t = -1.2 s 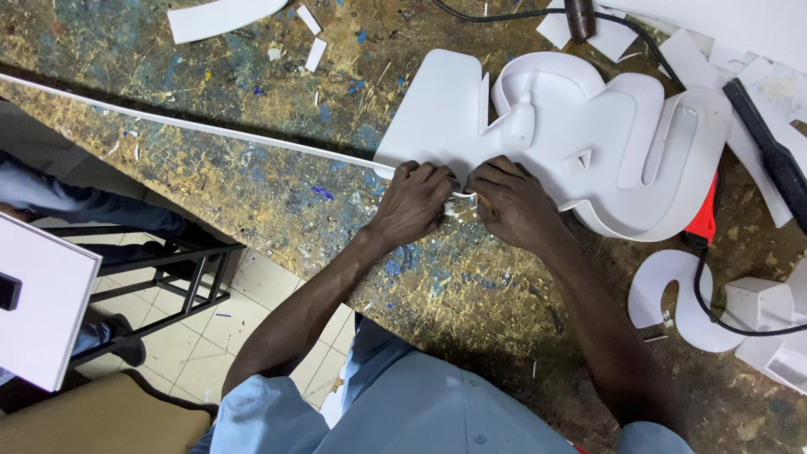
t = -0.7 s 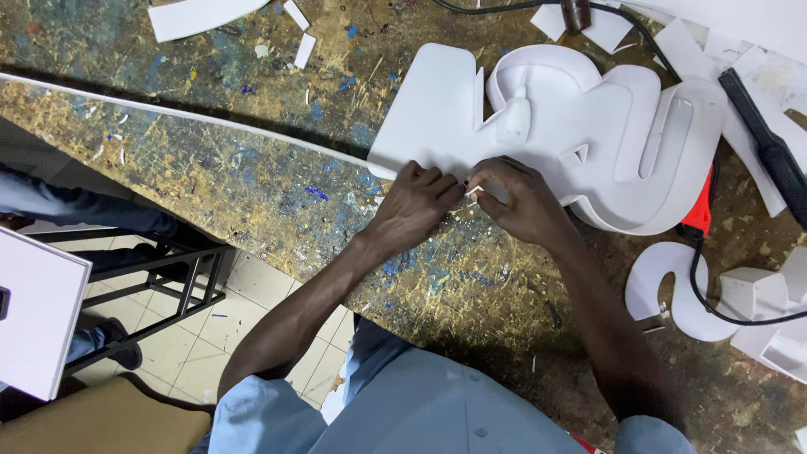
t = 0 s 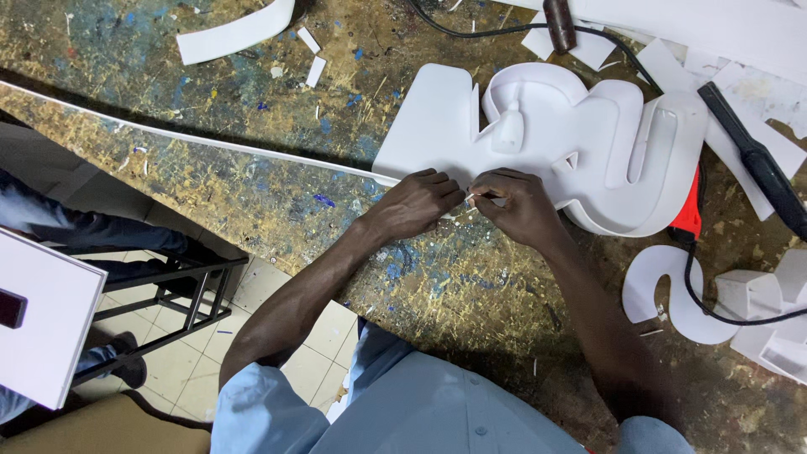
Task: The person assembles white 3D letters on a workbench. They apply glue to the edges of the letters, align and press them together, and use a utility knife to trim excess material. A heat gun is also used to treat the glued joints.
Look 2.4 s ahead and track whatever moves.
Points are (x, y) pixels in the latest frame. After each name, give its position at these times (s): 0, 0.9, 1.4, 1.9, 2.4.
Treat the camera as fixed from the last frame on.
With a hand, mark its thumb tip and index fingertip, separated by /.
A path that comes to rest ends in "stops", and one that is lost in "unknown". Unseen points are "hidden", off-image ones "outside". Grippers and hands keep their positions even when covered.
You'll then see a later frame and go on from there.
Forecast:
long white plastic strip: (233, 146) (227, 161) (245, 135) (235, 126) (253, 133)
small white glue bottle: (509, 129) (529, 127) (479, 169) (475, 168) (484, 156)
left hand: (440, 208)/(453, 204) (433, 205)/(438, 193) (437, 198)/(442, 193) stops
right hand: (476, 198)/(476, 191) (517, 137)/(550, 106) (476, 181)/(483, 164) (474, 180)/(473, 164) (483, 168)/(480, 134)

